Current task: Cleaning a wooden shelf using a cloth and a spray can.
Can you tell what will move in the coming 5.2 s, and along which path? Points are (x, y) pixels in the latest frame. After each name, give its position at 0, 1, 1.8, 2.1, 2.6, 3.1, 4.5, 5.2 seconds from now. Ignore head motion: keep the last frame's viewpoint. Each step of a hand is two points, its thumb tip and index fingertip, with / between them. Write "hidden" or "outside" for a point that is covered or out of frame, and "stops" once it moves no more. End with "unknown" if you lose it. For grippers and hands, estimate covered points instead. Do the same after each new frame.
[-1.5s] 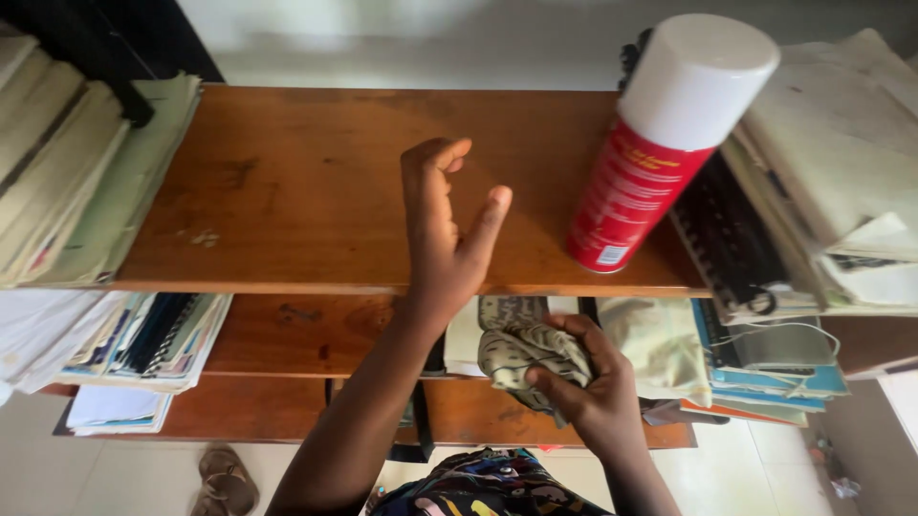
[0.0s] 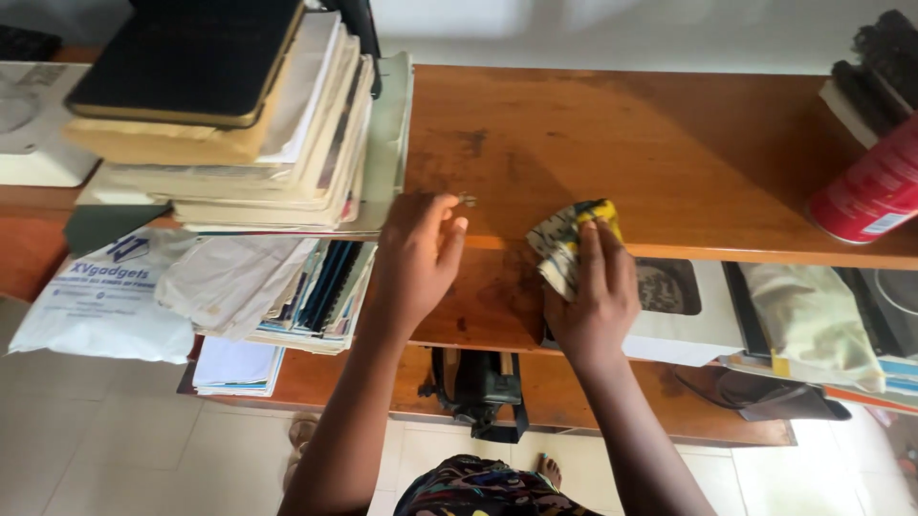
yellow and black patterned cloth: (574, 244) (634, 253) (730, 253) (634, 246) (477, 239) (425, 236) (574, 192) (608, 224)
left hand: (462, 221)/(456, 210) (457, 224)/(460, 206) (458, 231)/(462, 215) (436, 240)/(454, 222) (377, 233)/(389, 210) (395, 245)/(386, 203) (433, 238)/(422, 227) (436, 239)/(426, 225)
right hand: (554, 265)/(592, 221) (650, 273)/(656, 234) (749, 278)/(752, 245) (646, 275)/(652, 233) (448, 269)/(490, 223) (396, 274)/(415, 234) (544, 209)/(549, 173) (606, 244)/(578, 214)

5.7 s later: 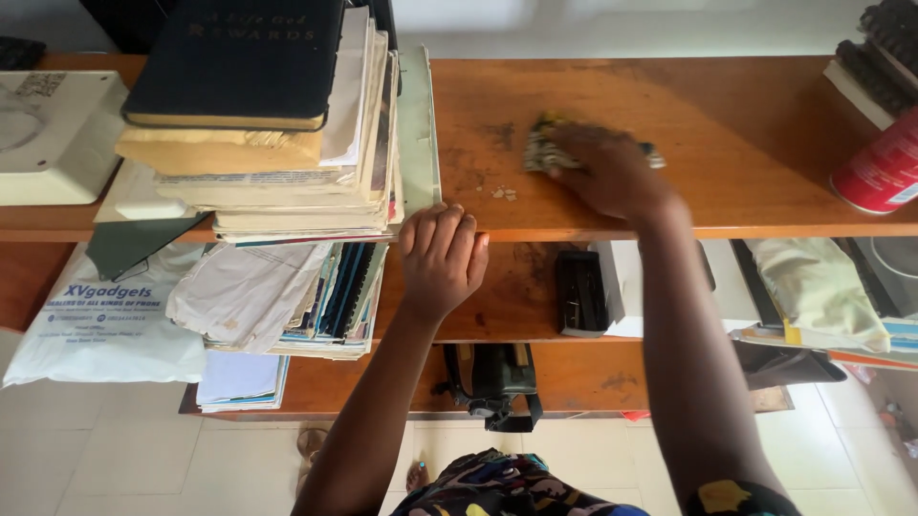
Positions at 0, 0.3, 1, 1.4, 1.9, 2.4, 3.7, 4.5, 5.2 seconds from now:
yellow and black patterned cloth: (581, 149) (546, 183) (649, 166) (587, 196) (657, 174) (582, 198) (676, 208) (605, 318) (499, 393)
left hand: (482, 233)/(470, 219) (481, 234)/(469, 221) (524, 178)/(505, 168) (502, 181)/(507, 162) (510, 179)/(508, 163) (506, 183)/(510, 158) (590, 180)/(583, 171) (622, 341)/(594, 301) (438, 385)/(451, 360)
right hand: (550, 172)/(549, 135) (519, 219)/(512, 173) (617, 185)/(620, 151) (556, 228)/(556, 181) (622, 180)/(629, 149) (557, 219)/(552, 177) (657, 236)/(647, 200) (616, 338)/(608, 293) (544, 351)/(526, 349)

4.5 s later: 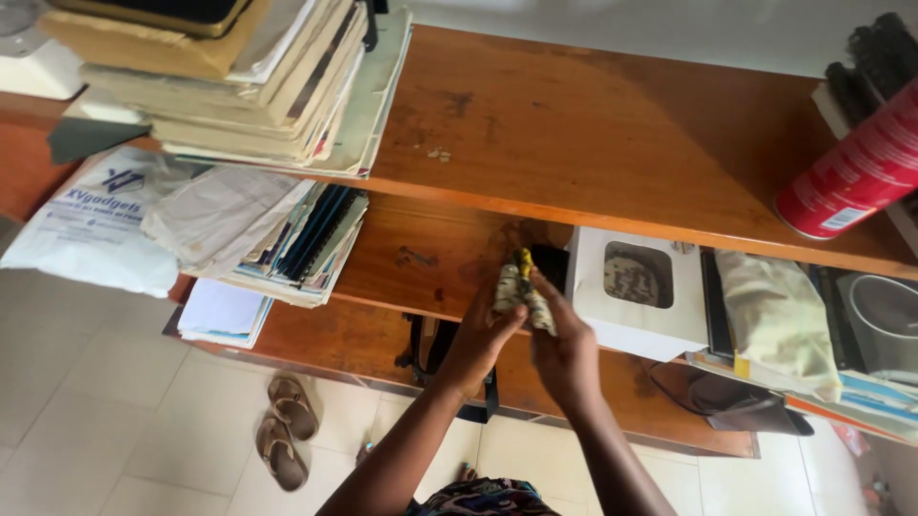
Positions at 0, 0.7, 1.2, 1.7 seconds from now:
yellow and black patterned cloth: (522, 291) (403, 346) (342, 356) (303, 344)
left hand: (524, 311)/(519, 274) (339, 325)/(365, 307) (294, 361)/(298, 327) (264, 347)/(266, 318)
right hand: (531, 314)/(531, 267) (456, 314)/(440, 310) (392, 306)/(381, 308) (329, 328)/(333, 301)

